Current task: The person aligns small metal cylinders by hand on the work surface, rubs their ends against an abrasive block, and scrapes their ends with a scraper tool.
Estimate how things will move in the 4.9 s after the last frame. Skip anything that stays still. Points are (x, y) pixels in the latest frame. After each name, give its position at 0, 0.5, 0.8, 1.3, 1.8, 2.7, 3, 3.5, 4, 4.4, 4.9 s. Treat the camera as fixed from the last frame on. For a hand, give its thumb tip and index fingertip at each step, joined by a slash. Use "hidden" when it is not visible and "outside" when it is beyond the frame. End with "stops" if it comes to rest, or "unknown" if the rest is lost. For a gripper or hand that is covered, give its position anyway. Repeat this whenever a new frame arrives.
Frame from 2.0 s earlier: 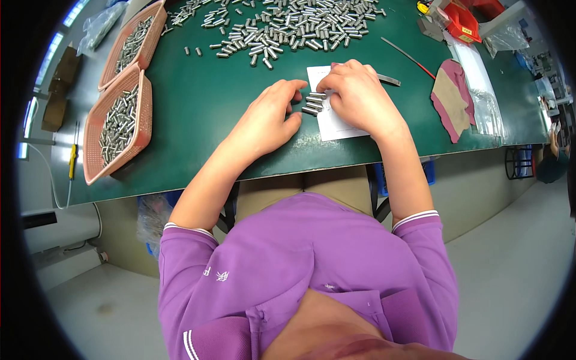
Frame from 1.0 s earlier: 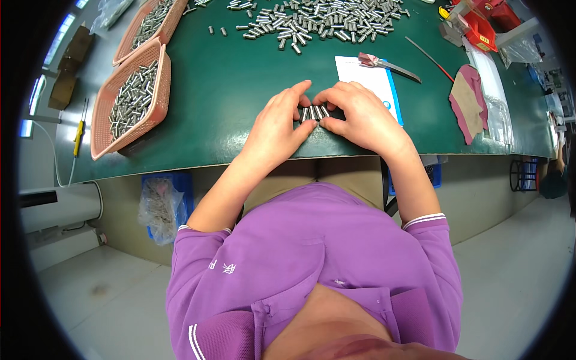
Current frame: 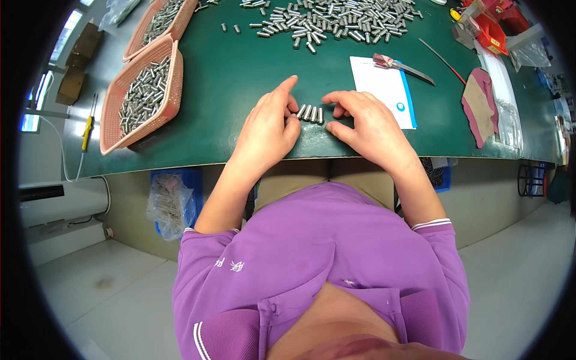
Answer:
bunch of small metal cylinders: (311, 113) (330, 113) (329, 114) (331, 118) (331, 120) (340, 122) hidden hidden hidden hidden (300, 66)
left hand: (290, 119)/(294, 79) (323, 127)/(321, 80) (320, 125)/(317, 81) (324, 129)/(322, 83) (324, 130)/(322, 79) (340, 136)/(340, 112) (344, 131)/(334, 120) (345, 128)/(334, 118) (340, 121)/(329, 113) (328, 96)/(311, 95) (298, 37)/(305, 64)
right hand: (334, 125)/(330, 103) (342, 122)/(340, 104) (339, 122)/(340, 108) (339, 127)/(341, 112) (339, 129)/(342, 115) (367, 111)/(370, 94) (365, 113)/(367, 99) (365, 111)/(366, 101) (365, 110)/(367, 100) (369, 108)/(370, 99) (339, 68)/(326, 51)

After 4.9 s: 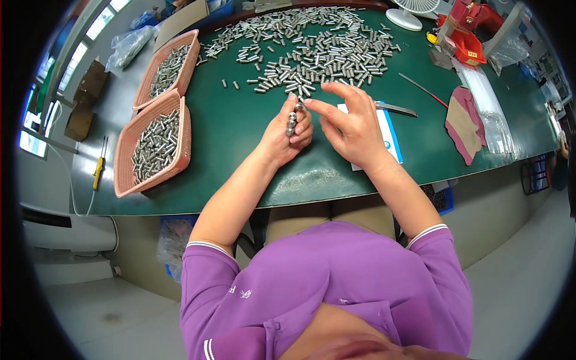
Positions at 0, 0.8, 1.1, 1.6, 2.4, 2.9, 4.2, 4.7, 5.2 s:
right hand: (327, 118)/(313, 105) (324, 126)/(304, 113) (320, 129)/(298, 118) (316, 135)/(294, 126) (327, 123)/(309, 106) (325, 127)/(306, 112) (331, 119)/(322, 106) (427, 57)/(439, 46) (427, 61)/(433, 55)

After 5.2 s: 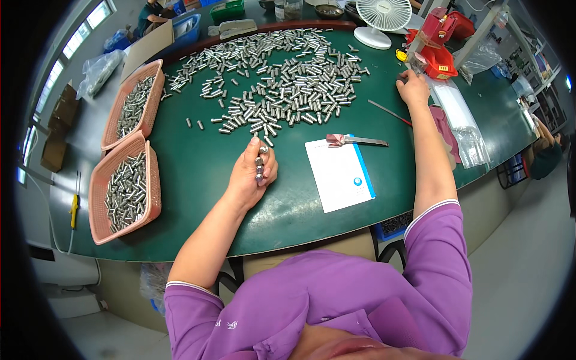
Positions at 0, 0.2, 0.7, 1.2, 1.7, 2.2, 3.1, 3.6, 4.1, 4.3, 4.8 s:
bunch of small metal cylinders: (260, 165) (264, 164) (255, 161) (256, 165) (257, 161) hidden hidden (242, 153) (247, 153) (249, 152) (246, 149)
gray abrasive block: (403, 79) (406, 81) (302, 93) (288, 122) (277, 127) (254, 160) (250, 166) (268, 135) (251, 167) (268, 141) (272, 134)
left hand: (255, 134)/(261, 160) (259, 135)/(265, 157) (246, 130)/(257, 155) (247, 132)/(257, 159) (247, 134)/(262, 146) (239, 130)/(256, 133) (246, 132)/(260, 128) (224, 132)/(248, 141) (231, 131)/(244, 138) stops
right hand: (398, 82)/(404, 75) (405, 83)/(413, 73) (309, 113)/(316, 71) (299, 138)/(298, 109) (288, 147)/(285, 118) (270, 183)/(259, 153) (273, 187)/(254, 164) (284, 151)/(279, 123) (267, 184)/(262, 156) (279, 155)/(278, 129) (282, 146)/(281, 122)

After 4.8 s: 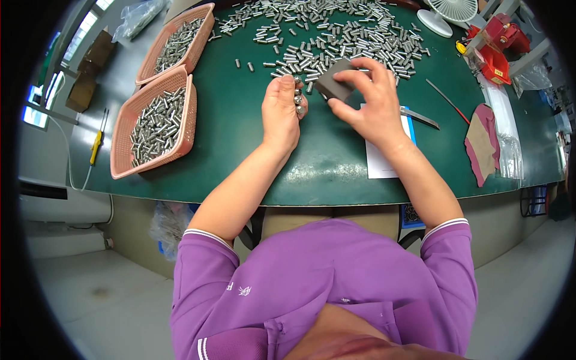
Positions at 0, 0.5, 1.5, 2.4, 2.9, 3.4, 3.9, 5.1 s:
bunch of small metal cylinders: (298, 97) (298, 97) (299, 96) (304, 117) (303, 114) (313, 113) (309, 112) (309, 103)
gray abrasive block: (337, 82) (310, 108) (321, 99) (333, 78) (358, 70) (348, 97) (356, 101) (344, 98)
left hand: (285, 75)/(297, 86) (289, 71)/(309, 82) (287, 70)/(299, 77) (304, 78)/(314, 106) (299, 80)/(310, 109) (310, 83)/(325, 103) (303, 81)/(321, 105) (302, 78)/(318, 91)
right hand: (337, 101)/(342, 76) (323, 133)/(315, 108) (326, 129)/(323, 100) (336, 107)/(337, 80) (354, 92)/(359, 67) (331, 107)/(330, 89) (335, 107)/(329, 90) (332, 117)/(322, 100)

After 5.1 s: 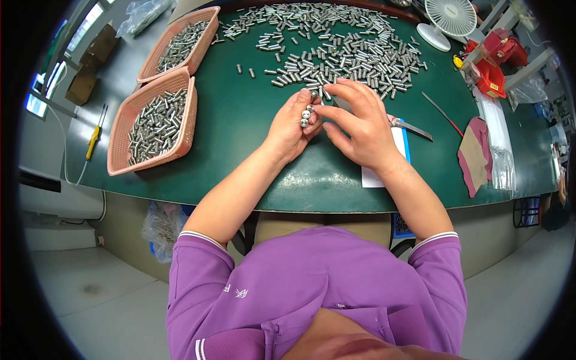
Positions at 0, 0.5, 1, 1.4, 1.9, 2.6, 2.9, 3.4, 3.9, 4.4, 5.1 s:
bunch of small metal cylinders: (308, 112) (305, 113) (306, 110) (304, 110) (303, 109) (295, 101) (299, 99) (296, 108) (298, 102) (302, 122) (307, 121)
gray abrasive block: (343, 108) (341, 107) (340, 110) hidden hidden (310, 117) (318, 109) (341, 91) (313, 114) (330, 99) (343, 107)
left hand: (303, 87)/(318, 100) (302, 86)/(316, 101) (299, 83)/(314, 97) (298, 84)/(311, 98) (298, 84)/(310, 96) (281, 80)/(293, 88) (288, 81)/(298, 90) (286, 83)/(299, 95) (283, 78)/(300, 94) (302, 86)/(305, 120) (305, 88)/(312, 120)
right hand: (330, 126)/(321, 109) (330, 125)/(317, 108) (330, 127)/(312, 113) (328, 130)/(314, 119) (338, 121)/(330, 108) (310, 147)/(312, 103) (317, 136)/(324, 98) (333, 111)/(344, 78) (317, 144)/(313, 110) (331, 125)/(334, 87) (333, 117)/(329, 96)

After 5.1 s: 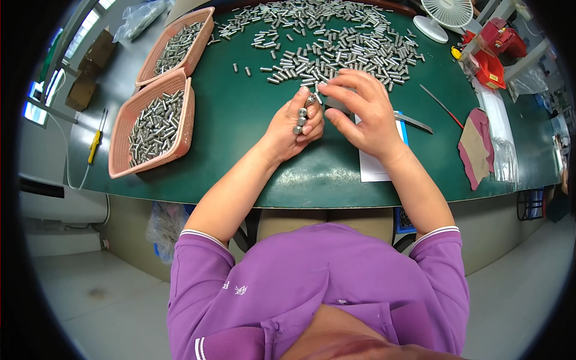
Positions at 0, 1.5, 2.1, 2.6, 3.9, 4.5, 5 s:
bunch of small metal cylinders: (303, 116) (302, 108) (303, 107) (277, 93) hidden hidden hidden
gray abrasive block: (338, 101) (338, 103) (336, 102) (341, 97) (385, 67) (412, 85) (412, 85)
bunch of small metal cylinders: hidden hidden hidden hidden (313, 93) (316, 99) (315, 105)
left hand: (301, 84)/(309, 115) (297, 82)/(312, 93) (299, 83)/(311, 94) (267, 72)/(280, 80) (308, 114)/(307, 89) (313, 107)/(312, 96) (310, 115)/(312, 94)
right hand: (329, 112)/(324, 90) (332, 116)/(328, 107) (331, 116)/(316, 93) (335, 106)/(340, 101) (387, 83)/(392, 56) (336, 105)/(333, 97) (334, 95)/(331, 83)

